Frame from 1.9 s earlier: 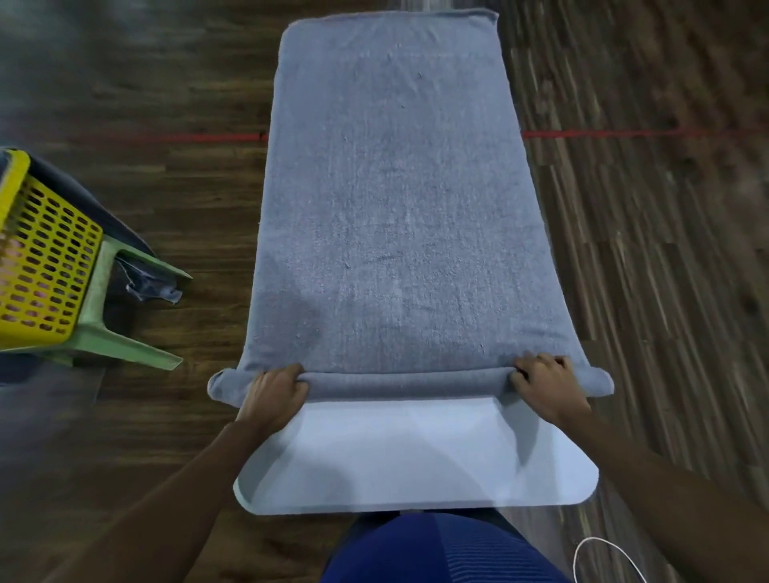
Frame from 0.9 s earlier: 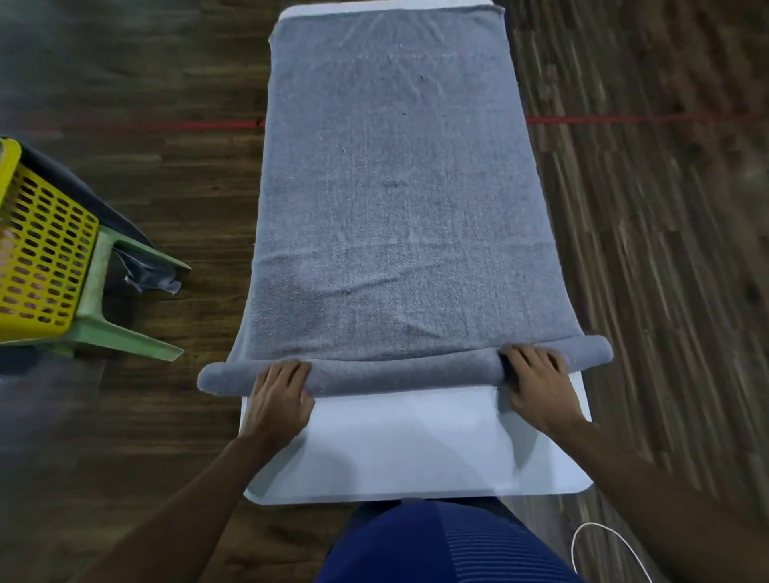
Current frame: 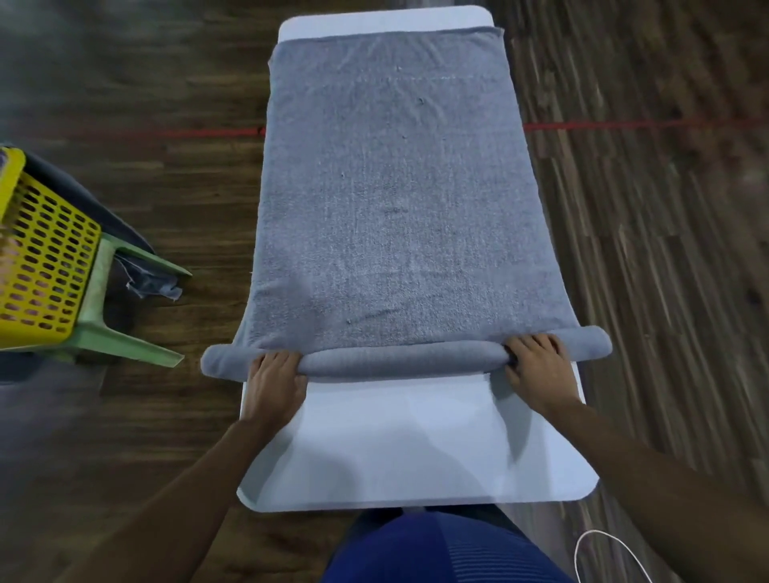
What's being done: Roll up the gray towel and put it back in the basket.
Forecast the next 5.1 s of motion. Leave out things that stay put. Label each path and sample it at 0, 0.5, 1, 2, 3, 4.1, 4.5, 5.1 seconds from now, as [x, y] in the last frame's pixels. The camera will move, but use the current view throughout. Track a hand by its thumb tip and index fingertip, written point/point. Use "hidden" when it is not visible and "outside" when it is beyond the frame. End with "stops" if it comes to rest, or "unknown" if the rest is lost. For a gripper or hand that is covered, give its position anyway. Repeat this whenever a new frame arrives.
gray towel: [402, 222] [403, 233] [402, 234] [405, 249] [400, 263] [401, 298] [401, 297] [401, 309]
left hand: [298, 373]/[298, 373] [307, 389]/[311, 363] [306, 356]/[306, 345] [311, 386]/[315, 366] [310, 357]/[310, 344] [310, 358]/[313, 347] [321, 386]/[321, 361] [323, 370]/[321, 353]
right hand: [511, 362]/[512, 355] [497, 390]/[498, 355] [507, 338]/[508, 329] [505, 369]/[500, 347] [490, 342]/[493, 327] [504, 353]/[501, 334] [497, 378]/[487, 350] [489, 368]/[485, 347]

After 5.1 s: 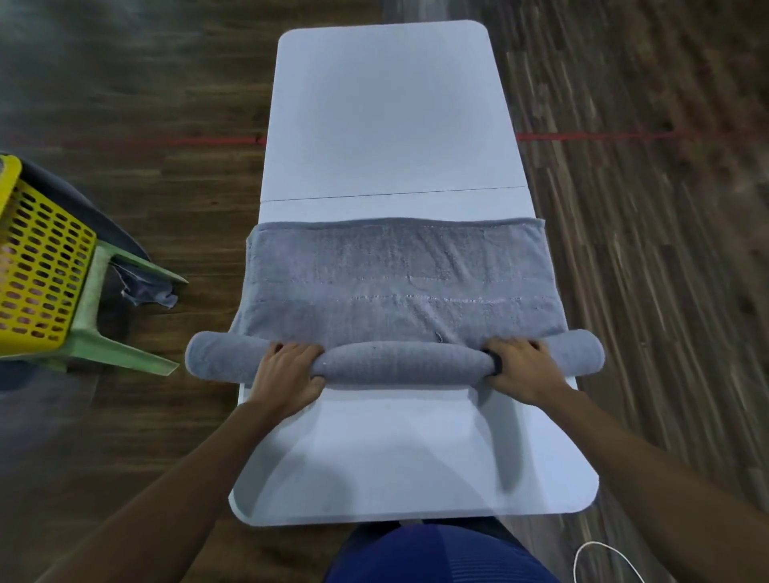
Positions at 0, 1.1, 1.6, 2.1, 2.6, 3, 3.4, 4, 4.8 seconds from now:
gray towel: [399, 319] [394, 338] [390, 339] [388, 300] [400, 275] [400, 348] [398, 345] [367, 347] outside
left hand: [320, 381]/[319, 363] [318, 385]/[319, 344] [320, 345]/[310, 329] [319, 319]/[303, 294] [364, 317]/[337, 323] [376, 331]/[355, 334] [366, 376]/[383, 365] [274, 408]/[252, 386] outside
right hand: [487, 378]/[484, 357] [474, 378]/[477, 342] [473, 351]/[483, 323] [463, 311]/[474, 275] [435, 318]/[458, 312] [416, 362]/[436, 354] [361, 360]/[439, 337] [360, 364]/[397, 322] outside

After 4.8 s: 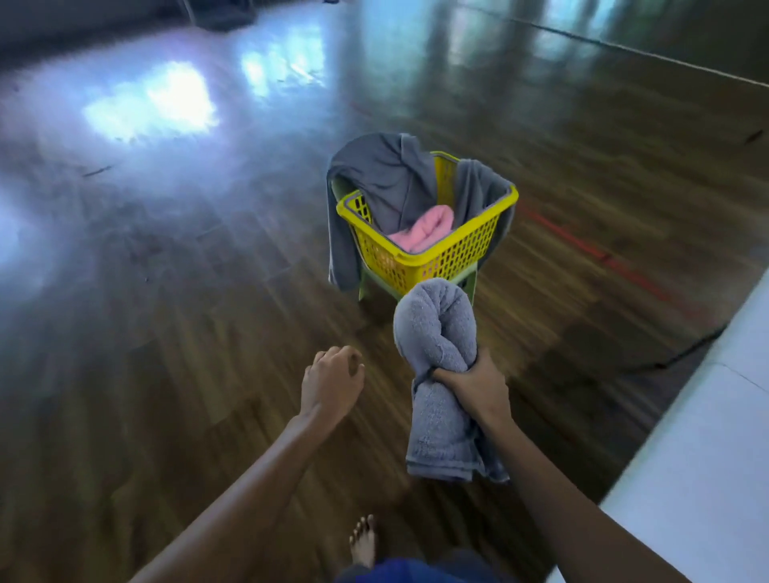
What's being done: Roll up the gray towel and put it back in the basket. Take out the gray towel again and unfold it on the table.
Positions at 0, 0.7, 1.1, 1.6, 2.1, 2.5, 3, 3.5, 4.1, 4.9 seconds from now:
gray towel: [440, 373] [415, 238] [421, 221] [425, 248] [427, 261] [420, 221] [411, 225] stops
gray towel: [379, 180] [379, 180] [379, 180] [379, 180] [379, 180] [379, 180] [379, 180] [386, 176] [386, 176] [373, 208]
left hand: [357, 360]/[359, 355] [362, 206]/[366, 205] [376, 172]/[379, 177] [379, 194]/[388, 192] [380, 193]/[387, 194] [348, 176]/[357, 172] [329, 165]/[337, 170] [332, 167]/[340, 163] [340, 158]/[344, 160] [397, 147]/[404, 147]
right hand: [429, 367]/[458, 348] [399, 203]/[422, 213] [408, 182]/[431, 192] [408, 219]/[438, 227] [404, 236]/[436, 246] [385, 196]/[390, 200] [346, 167]/[342, 162] [342, 166]/[344, 163] [362, 161]/[363, 162] [408, 154]/[409, 158]

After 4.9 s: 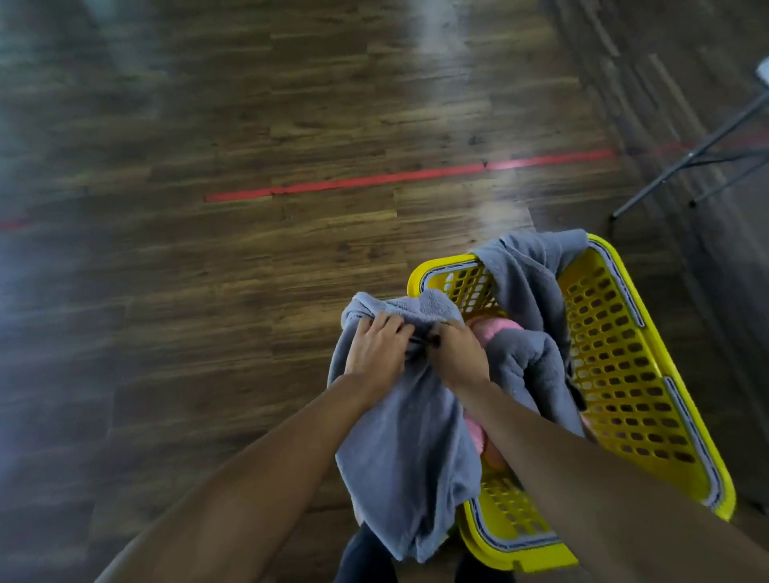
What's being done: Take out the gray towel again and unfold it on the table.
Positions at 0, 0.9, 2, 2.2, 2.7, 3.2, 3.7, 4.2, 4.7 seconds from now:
gray towel: [406, 427] [405, 425] [418, 417] [418, 412] [417, 421] [421, 418] [419, 402] [415, 422] [406, 396]
left hand: [403, 348]/[409, 333] [391, 321]/[399, 310] [495, 311]/[492, 308] [499, 291]/[499, 300] [486, 296]/[498, 269] [494, 300]/[503, 260] [417, 173]/[428, 193] [443, 302]/[449, 303] [379, 152]/[375, 201]
right hand: [437, 339]/[431, 338] [464, 321]/[463, 341] [510, 301]/[515, 324] [501, 333]/[524, 351] [511, 284]/[502, 280] [542, 277]/[534, 293] [497, 342]/[523, 363] [456, 300]/[492, 325] [433, 353]/[439, 325]

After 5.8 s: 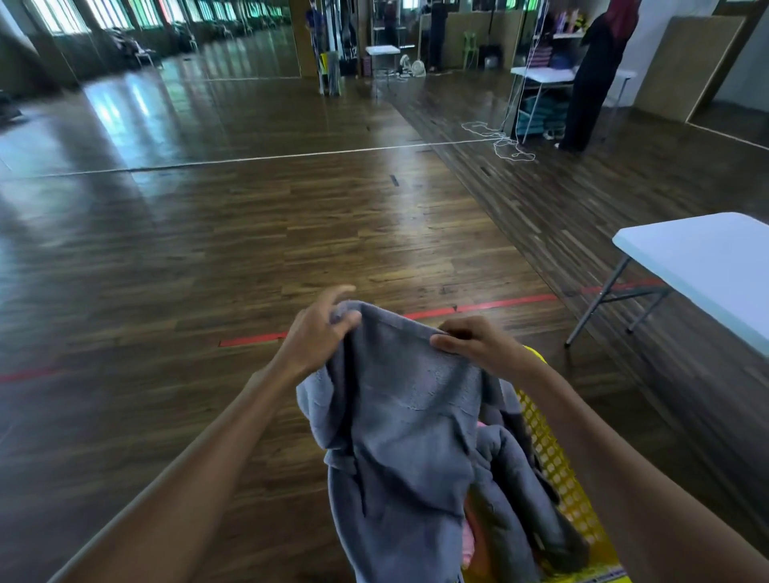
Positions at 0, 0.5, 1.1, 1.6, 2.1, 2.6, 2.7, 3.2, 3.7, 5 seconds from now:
gray towel: [399, 445] [401, 444] [383, 477] [360, 548] outside [718, 489] [738, 456] [697, 301] [614, 227] [664, 262]
left hand: [356, 313]/[362, 295] [363, 313]/[366, 312] [361, 353]/[371, 360] [310, 539]/[310, 545] outside outside outside outside [664, 73]/[661, 71] [653, 233]/[650, 231]
right hand: [430, 339]/[446, 353] [439, 334]/[447, 350] [426, 348]/[455, 364] [412, 493]/[433, 516] outside outside outside outside [757, 74]/[757, 77] outside

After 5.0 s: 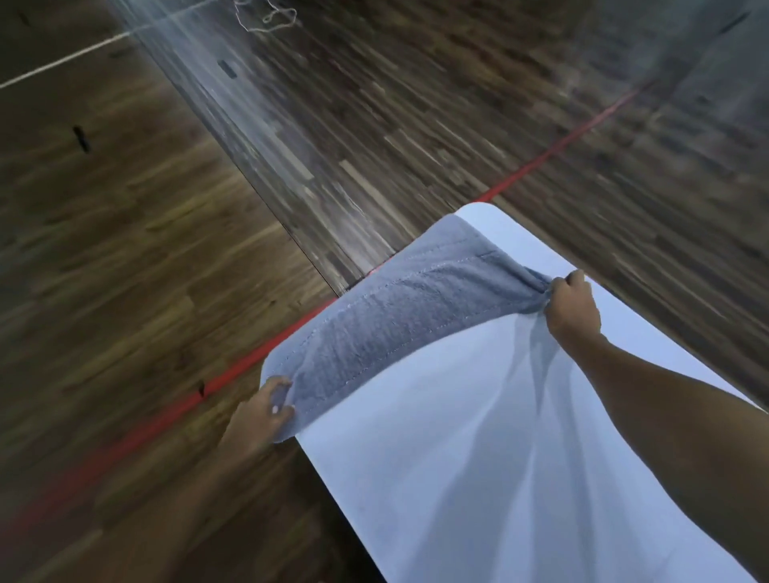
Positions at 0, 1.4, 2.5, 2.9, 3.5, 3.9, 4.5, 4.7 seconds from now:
gray towel: [402, 307] [426, 339] outside outside stops
left hand: [294, 403]/[295, 384] [467, 568]/[431, 514] outside outside unknown
right hand: [564, 303]/[564, 298] [576, 400]/[592, 359] outside outside unknown

